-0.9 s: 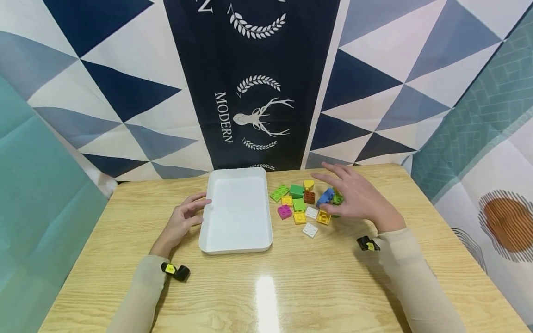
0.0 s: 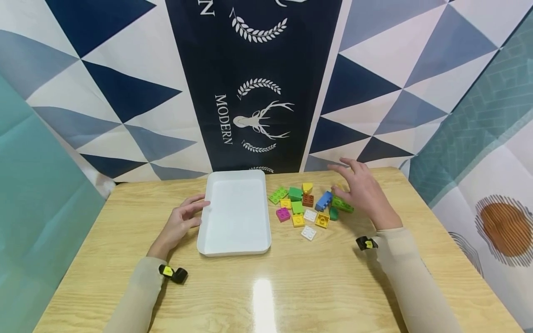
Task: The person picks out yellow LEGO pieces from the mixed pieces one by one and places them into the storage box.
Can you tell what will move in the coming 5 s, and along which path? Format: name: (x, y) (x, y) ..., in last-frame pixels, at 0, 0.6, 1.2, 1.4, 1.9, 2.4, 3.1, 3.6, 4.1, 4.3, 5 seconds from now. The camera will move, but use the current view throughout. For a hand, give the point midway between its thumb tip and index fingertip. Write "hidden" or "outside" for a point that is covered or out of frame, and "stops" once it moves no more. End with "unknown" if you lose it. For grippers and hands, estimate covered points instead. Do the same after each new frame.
right hand: (339, 177) (338, 176) (338, 177) (340, 179) (339, 186) (339, 189) (340, 192) (340, 192) (340, 191) (340, 190) (342, 183)

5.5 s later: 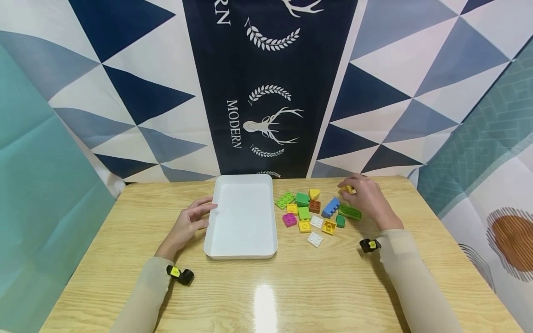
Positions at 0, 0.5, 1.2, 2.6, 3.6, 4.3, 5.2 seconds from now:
small yellow LEGO brick: (348, 189) (347, 178) (341, 180) (311, 177) (287, 177) (270, 178) (263, 173)
right hand: (349, 190) (349, 179) (342, 183) (312, 181) (288, 181) (270, 182) (266, 178)

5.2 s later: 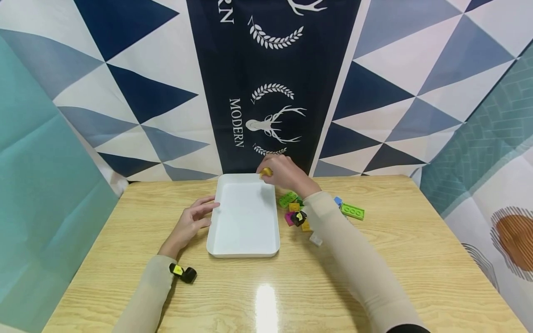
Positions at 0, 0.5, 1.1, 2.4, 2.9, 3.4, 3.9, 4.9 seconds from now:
small yellow LEGO brick: (266, 172) (262, 174) (260, 181) (258, 189) (257, 190) (256, 191) stops
right hand: (268, 177) (265, 179) (263, 186) (263, 196) (263, 196) (261, 198) (261, 198) (264, 191)

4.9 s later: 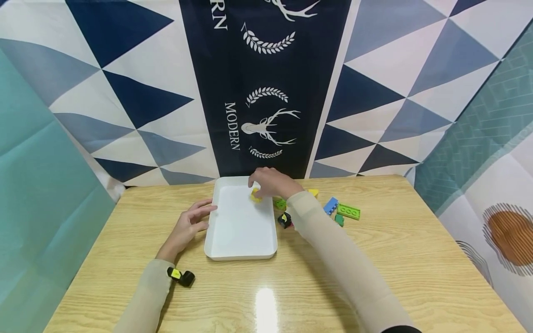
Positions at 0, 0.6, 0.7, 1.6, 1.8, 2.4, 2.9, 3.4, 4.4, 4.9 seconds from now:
right hand: (261, 193) (269, 193) (271, 193) (288, 191) (292, 191) (306, 190) (312, 189) (314, 194) (315, 195) (318, 197)

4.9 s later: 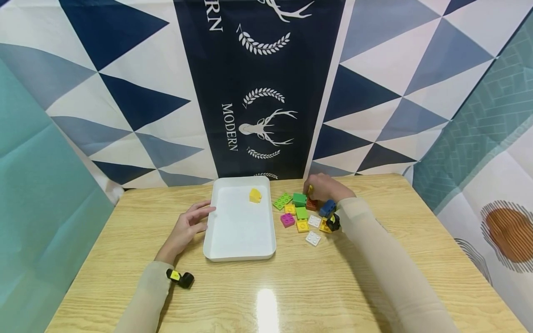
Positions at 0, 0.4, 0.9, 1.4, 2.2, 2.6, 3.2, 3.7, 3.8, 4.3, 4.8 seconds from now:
small yellow LEGO brick: (311, 190) (310, 191) (311, 191) (311, 191) (311, 183) (313, 174) (310, 174) (305, 176) (303, 176) (293, 178) (284, 178)
right hand: (316, 197) (316, 196) (316, 197) (317, 197) (316, 191) (319, 183) (317, 182) (312, 184) (310, 184) (299, 186) (291, 187)

